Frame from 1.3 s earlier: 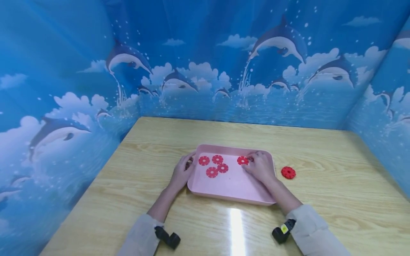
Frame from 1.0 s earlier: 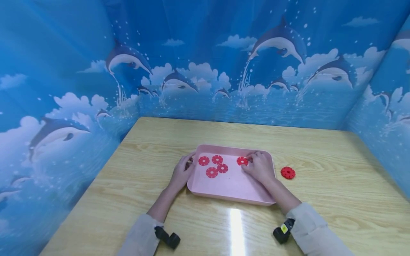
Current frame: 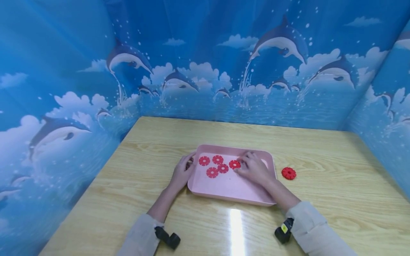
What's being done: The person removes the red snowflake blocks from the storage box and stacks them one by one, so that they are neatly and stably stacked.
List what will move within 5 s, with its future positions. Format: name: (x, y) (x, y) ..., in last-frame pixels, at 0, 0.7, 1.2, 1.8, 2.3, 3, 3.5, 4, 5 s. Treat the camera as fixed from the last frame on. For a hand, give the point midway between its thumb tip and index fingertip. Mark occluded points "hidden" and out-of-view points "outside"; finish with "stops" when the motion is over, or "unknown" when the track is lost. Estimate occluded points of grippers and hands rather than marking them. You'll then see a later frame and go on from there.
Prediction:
red snowflake block: (234, 164) (235, 165) (236, 165) (245, 162) (267, 161) (292, 166) (291, 170) stops
right hand: (235, 165) (237, 167) (239, 167) (248, 164) (272, 164) (296, 168) (296, 173) stops

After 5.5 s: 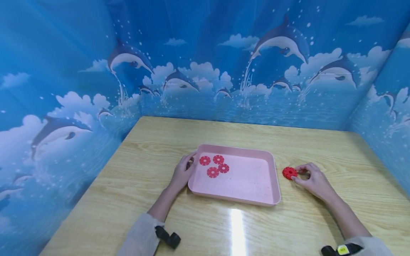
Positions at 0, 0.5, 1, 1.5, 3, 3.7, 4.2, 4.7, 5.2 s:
red snowflake block: (213, 172) (213, 172) (213, 172) (213, 172) (213, 172) (214, 172) (220, 170) (235, 169) (248, 168)
right hand: (294, 174) (295, 174) (290, 167) (255, 166) (215, 173) (216, 173) (223, 172) (238, 171) (253, 170)

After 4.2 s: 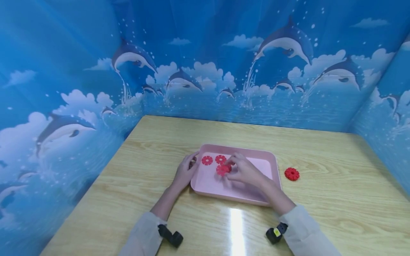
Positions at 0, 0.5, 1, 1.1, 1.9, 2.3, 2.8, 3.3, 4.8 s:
red snowflake block: (222, 170) (238, 169) (251, 168) (255, 168) (281, 166) (292, 168) (295, 170) stops
right hand: (226, 172) (241, 171) (255, 171) (258, 171) (285, 169) (297, 171) (300, 172) (299, 174) (298, 175)

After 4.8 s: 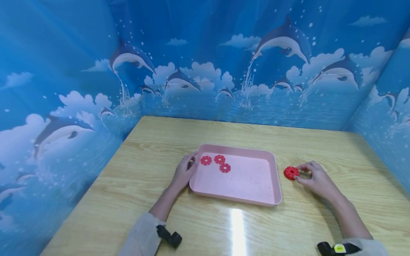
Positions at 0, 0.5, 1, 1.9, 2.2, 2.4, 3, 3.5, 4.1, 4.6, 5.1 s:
red snowflake block: (220, 159) (220, 159) (220, 159) (220, 159) (220, 159) (220, 159) (220, 159) (219, 159) (220, 159) (225, 157) (243, 157)
right hand: (297, 174) (296, 174) (297, 172) (247, 163) (230, 162) (224, 161) (221, 159) (221, 160) (221, 160) (227, 159) (246, 160)

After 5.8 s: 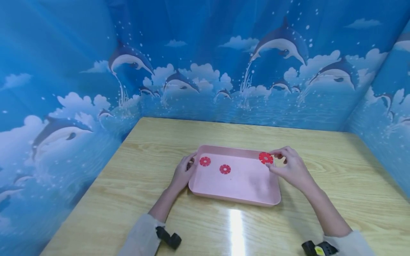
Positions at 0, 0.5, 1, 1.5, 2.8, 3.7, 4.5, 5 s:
red snowflake block: (266, 158) (281, 160) (291, 164) (292, 168) (292, 172) stops
right hand: (268, 161) (283, 162) (294, 166) (295, 169) (295, 173) (294, 173) (294, 172) (293, 169)

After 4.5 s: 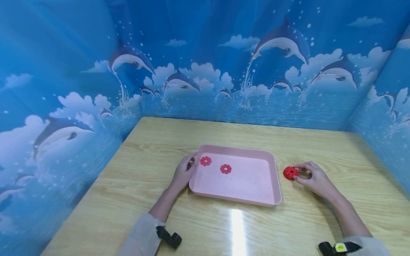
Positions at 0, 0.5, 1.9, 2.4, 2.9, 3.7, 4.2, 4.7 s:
right hand: (295, 172) (294, 168) (211, 161) (208, 160) (209, 161) (208, 162) (209, 164) (216, 163)

